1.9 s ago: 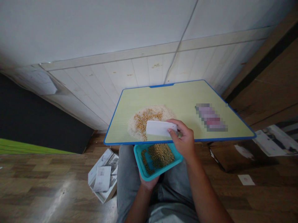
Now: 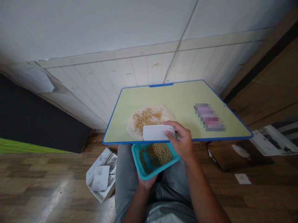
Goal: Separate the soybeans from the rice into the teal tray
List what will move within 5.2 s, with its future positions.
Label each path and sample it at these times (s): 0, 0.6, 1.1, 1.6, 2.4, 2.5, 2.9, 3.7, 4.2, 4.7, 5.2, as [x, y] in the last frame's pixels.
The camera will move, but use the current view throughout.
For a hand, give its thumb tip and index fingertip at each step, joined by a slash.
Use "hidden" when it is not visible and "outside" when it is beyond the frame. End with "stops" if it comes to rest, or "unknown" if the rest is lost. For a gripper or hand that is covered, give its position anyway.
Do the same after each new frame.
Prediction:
white plastic scraper card: [159, 133] [161, 126] [160, 127] [162, 125] [167, 110] [169, 110] [166, 112] [165, 115] [161, 117] [160, 119] [156, 120]
teal plastic tray: [155, 158] [155, 158] [155, 158] [155, 158] [156, 158] [156, 158] [156, 158] [161, 155] stops
right hand: [165, 131]/[161, 125] [168, 127]/[165, 121] [167, 127]/[163, 122] [169, 127]/[166, 121] [174, 113]/[170, 105] [174, 113]/[171, 105] [172, 114]/[168, 106] [169, 116]/[167, 108] [165, 118]/[163, 111] [164, 119]/[163, 113] [161, 121]/[159, 114]

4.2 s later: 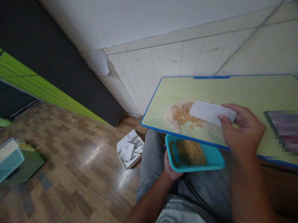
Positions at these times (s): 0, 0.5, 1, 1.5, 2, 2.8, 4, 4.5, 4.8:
white plastic scraper card: [212, 114] [209, 116] [204, 116] [205, 121] [207, 126] [210, 128] [207, 129] [211, 128] [211, 127]
right hand: [219, 116]/[219, 107] [216, 118]/[217, 110] [211, 119]/[211, 110] [213, 122]/[213, 114] [215, 126]/[215, 119] [219, 127]/[221, 121] [216, 129]/[216, 123] [219, 129]/[222, 121] [218, 130]/[221, 121]

